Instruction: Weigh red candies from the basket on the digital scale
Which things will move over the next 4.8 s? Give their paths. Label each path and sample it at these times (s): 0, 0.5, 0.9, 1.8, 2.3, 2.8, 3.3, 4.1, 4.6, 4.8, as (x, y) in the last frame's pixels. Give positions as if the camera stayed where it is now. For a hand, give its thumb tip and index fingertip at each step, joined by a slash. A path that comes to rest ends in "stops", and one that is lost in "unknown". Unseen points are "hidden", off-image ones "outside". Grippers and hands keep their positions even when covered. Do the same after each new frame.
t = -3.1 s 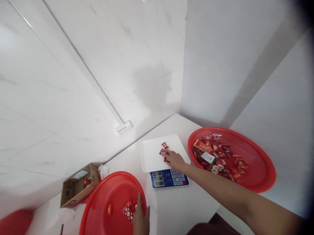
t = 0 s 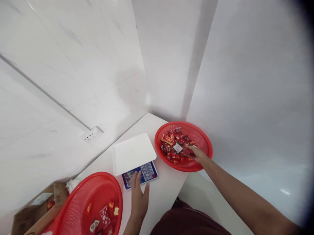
red candy with white logo: hidden hidden hidden hidden hidden hidden (151, 172) (139, 162) (134, 156) (133, 151)
red candy with white logo: hidden hidden hidden hidden hidden hidden hidden hidden (139, 162) (134, 159)
left hand: (147, 183)/(141, 173) (148, 170)/(152, 166) (142, 167)/(145, 163) (149, 172)/(148, 174) (152, 173)/(151, 178) (151, 171)/(150, 171) (143, 173)/(141, 172) (159, 182)/(158, 187) (133, 160)/(134, 165) (129, 160)/(129, 161)
right hand: (184, 145)/(184, 146) (151, 182)/(146, 174) (152, 175)/(149, 169) (154, 179)/(154, 176) (158, 180)/(158, 177) (158, 170)/(160, 168) (159, 161)/(159, 160) (154, 176)/(154, 179) (153, 170)/(152, 168) (155, 172)/(154, 170)

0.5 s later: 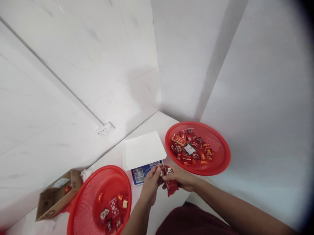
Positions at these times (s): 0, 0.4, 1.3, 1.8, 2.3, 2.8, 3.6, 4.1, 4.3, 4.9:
red candy with white logo: hidden hidden hidden hidden hidden (161, 170) (150, 158) (144, 153) (144, 148) (143, 144)
red candy with white logo: hidden hidden hidden hidden hidden hidden hidden hidden (141, 162) (134, 157)
red candy with white logo: hidden hidden hidden hidden hidden hidden hidden (149, 159) (144, 155) (144, 155)
left hand: (160, 167)/(164, 164) (154, 163)/(157, 160) (160, 169)/(160, 171) (164, 171)/(163, 176) (163, 169)/(162, 168) (156, 169)/(153, 168) (172, 180)/(170, 185) (144, 155)/(145, 161) (140, 155)/(140, 157) (156, 173)/(155, 168)
right hand: (164, 179)/(158, 171) (164, 172)/(161, 167) (166, 176)/(167, 174) (170, 179)/(170, 176) (171, 168)/(173, 166) (172, 159)/(172, 159) (166, 174)/(165, 177) (165, 168)/(164, 166) (167, 170)/(165, 168) (167, 174)/(166, 174)

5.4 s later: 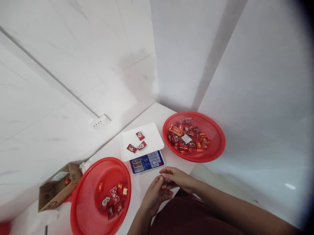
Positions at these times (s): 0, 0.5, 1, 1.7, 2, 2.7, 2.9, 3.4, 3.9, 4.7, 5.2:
red candy with white logo: (142, 146) (142, 146) (142, 146) (142, 146) (142, 146) (142, 146) (142, 146) (155, 136) hidden hidden hidden
red candy with dark picture: (167, 183) (162, 188) (159, 194) (157, 186) (156, 160) (151, 142) stops
small red candy: hidden hidden hidden (147, 203) (137, 191) (146, 188) (144, 187) (139, 184) (143, 176) (145, 176) (147, 178)
orange and red snack packet: (176, 131) (176, 131) (176, 131) (176, 131) (176, 131) (176, 131) (176, 131) (176, 131) (176, 131) (176, 128) (166, 128)
left hand: (162, 176)/(166, 176) (160, 191)/(164, 188) (157, 204)/(159, 200) (146, 201)/(144, 195) (137, 194)/(133, 190) (146, 186)/(144, 183) (144, 186)/(143, 183) (140, 183)/(138, 181) (144, 175)/(142, 174) (146, 174)/(143, 174) (147, 176)/(145, 176)
right hand: (161, 174)/(160, 173) (165, 203)/(156, 178) (160, 206)/(158, 199) (157, 192)/(159, 195) (156, 163)/(157, 165) (147, 169)/(147, 168) (145, 163)/(142, 159) (155, 137)/(152, 138) (179, 143)/(189, 134) (173, 132)/(174, 131) (166, 128)/(165, 130)

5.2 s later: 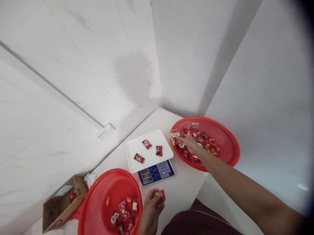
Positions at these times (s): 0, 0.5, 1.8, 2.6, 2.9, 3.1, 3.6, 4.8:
small red candy: (160, 195) (159, 208) hidden hidden (157, 228) (158, 227) (160, 223) (160, 222)
orange and red snack packet: (174, 135) (145, 156) stops
red candy with white logo: (177, 136) (163, 181) (158, 162) (152, 149) stops
red candy with white logo: hidden hidden (170, 168) (169, 207) (164, 205) (163, 205) (166, 201) (165, 200)
left hand: (160, 193)/(157, 191) (158, 203)/(156, 195) (156, 222)/(152, 212) (159, 213)/(163, 214) (157, 213)/(160, 214) (156, 213)/(160, 214) (160, 210)/(161, 213) (160, 208)/(161, 213)
right hand: (175, 137)/(174, 138) (162, 189)/(162, 190) (161, 166)/(162, 166) (167, 221)/(154, 191) (163, 214)/(162, 210) (165, 213)/(167, 216) (165, 206)/(169, 209) (164, 205)/(169, 208)

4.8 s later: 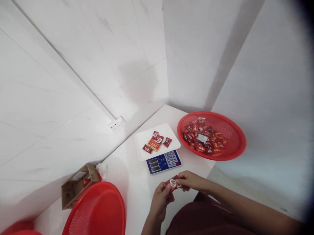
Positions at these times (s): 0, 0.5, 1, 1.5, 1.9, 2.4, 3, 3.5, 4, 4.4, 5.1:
red plastic basket: (96, 217) (96, 217) (96, 217) (96, 217) (96, 217) (106, 221) (123, 200) (125, 184) stops
red candy with white logo: (147, 149) (147, 149) (147, 149) (147, 149) (147, 149) (147, 149) (147, 149) (148, 145) (149, 143) (132, 153) hidden
small red candy: (170, 195) (168, 190) (164, 186) (166, 186) (169, 187) (188, 147) hidden hidden hidden hidden hidden
orange and red snack packet: (154, 145) (154, 145) (154, 145) (154, 145) (154, 145) (154, 145) (154, 145) (155, 142) (153, 144) (138, 155) (139, 195)
red candy with white logo: (173, 183) (173, 179) (174, 163) (162, 148) (162, 148) (162, 148) (162, 148) (162, 148) (162, 148) (162, 148) (157, 146)
left hand: (170, 183)/(171, 189) (166, 178)/(168, 184) (163, 185)/(161, 185) (167, 186)/(163, 186) (172, 190)/(168, 186) (138, 188)/(132, 180) (151, 173)/(144, 164) (156, 141)/(149, 138) (154, 140)/(149, 138) (135, 150)/(133, 149) (131, 190)/(124, 186)
right hand: (174, 182)/(178, 186) (173, 176)/(177, 180) (174, 162)/(176, 165) (170, 175)/(171, 177) (172, 189)/(174, 190) (189, 153)/(189, 154) (191, 152)/(190, 145) (192, 153)/(189, 145) (192, 154)/(190, 145) (190, 153)/(188, 143) (155, 147)/(152, 137)

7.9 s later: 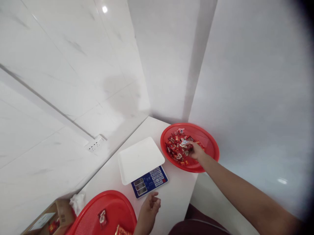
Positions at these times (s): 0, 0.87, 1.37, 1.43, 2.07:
white and green packet: (185, 143) (151, 173) (143, 162) stops
handful of red candies: (190, 149) (150, 210) (144, 226) (144, 225) (153, 219)
left hand: (159, 199)/(158, 194) (147, 199)/(145, 191) outside/(157, 228) outside/(157, 226) (152, 215)/(152, 213)
right hand: (182, 143)/(179, 143) (148, 179)/(148, 169) (150, 186)/(149, 180) (153, 191)/(152, 186) (161, 208)/(159, 202)

